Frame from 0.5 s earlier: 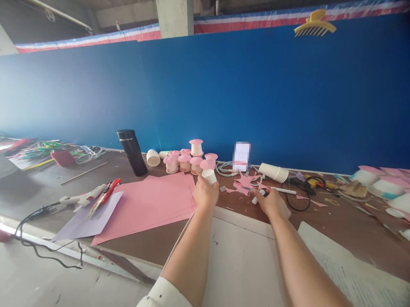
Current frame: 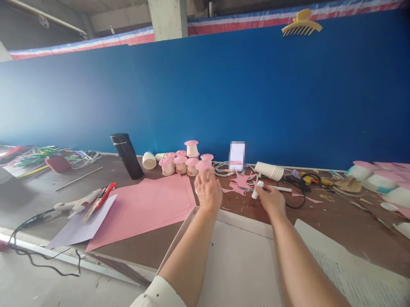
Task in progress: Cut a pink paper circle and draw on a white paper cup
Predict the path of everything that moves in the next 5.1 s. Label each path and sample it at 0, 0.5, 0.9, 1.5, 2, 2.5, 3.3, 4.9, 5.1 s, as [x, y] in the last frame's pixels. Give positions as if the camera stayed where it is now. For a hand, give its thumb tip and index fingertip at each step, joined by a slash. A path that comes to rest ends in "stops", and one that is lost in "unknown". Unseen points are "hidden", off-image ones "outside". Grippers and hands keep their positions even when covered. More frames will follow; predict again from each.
white and blue glue stick: [257, 189] [257, 184] [256, 181] [250, 183] [248, 183] [246, 187] [281, 193] [277, 189] [277, 189]
left hand: [216, 181]/[213, 170] [217, 190]/[218, 188] [237, 191]/[238, 185] [240, 193]/[240, 188] [238, 192]/[239, 187] [238, 193]/[238, 192] [234, 192]/[232, 187] [233, 194]/[235, 195] [233, 191]/[235, 192]
right hand: [256, 187]/[261, 187] [258, 182]/[257, 185] [256, 180]/[254, 183] [250, 181]/[249, 186] [247, 182]/[248, 187] [244, 185]/[245, 189] [284, 189]/[296, 189] unknown

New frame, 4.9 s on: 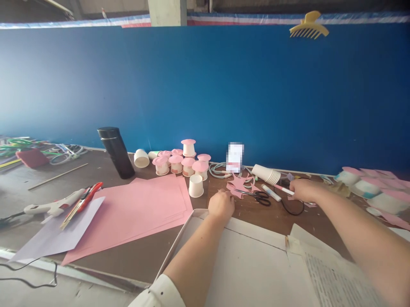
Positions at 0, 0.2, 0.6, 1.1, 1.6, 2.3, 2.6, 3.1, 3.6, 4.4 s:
white paper cup: [196, 186] [196, 186] [196, 183] [197, 180] [229, 180] [232, 185] [232, 185] [232, 185] [232, 187] [231, 180]
white marker with pink end: hidden hidden [253, 187] [258, 190] [275, 183] [263, 182] [259, 185] [282, 188] [279, 187] [279, 184]
left hand: [231, 198]/[232, 199] [231, 195]/[233, 195] [211, 174]/[190, 163] [204, 185]/[183, 171] [235, 188]/[219, 169] [245, 191]/[240, 192] [244, 194]/[239, 199] [247, 204]/[242, 206] [236, 192]/[219, 176] [232, 178]/[230, 175]

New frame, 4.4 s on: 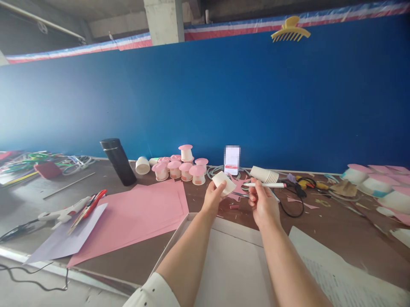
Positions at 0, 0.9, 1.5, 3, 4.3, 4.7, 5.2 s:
white paper cup: [224, 183] [242, 182] [231, 178] [247, 190] [247, 189] [246, 192] [244, 193]
white marker with pink end: [266, 185] [266, 200] [263, 194] [269, 196] stops
left hand: [226, 181]/[225, 178] [226, 182]/[226, 187] [227, 183]/[228, 187] [240, 189]/[237, 195] [246, 192]/[244, 199] [237, 191]/[239, 195] [244, 193]/[246, 194]
right hand: [256, 180]/[251, 179] [248, 187]/[253, 187] [250, 184]/[253, 182] [250, 182]/[260, 181] [252, 182]/[259, 182] [254, 182]/[256, 180] [254, 182]/[259, 181]

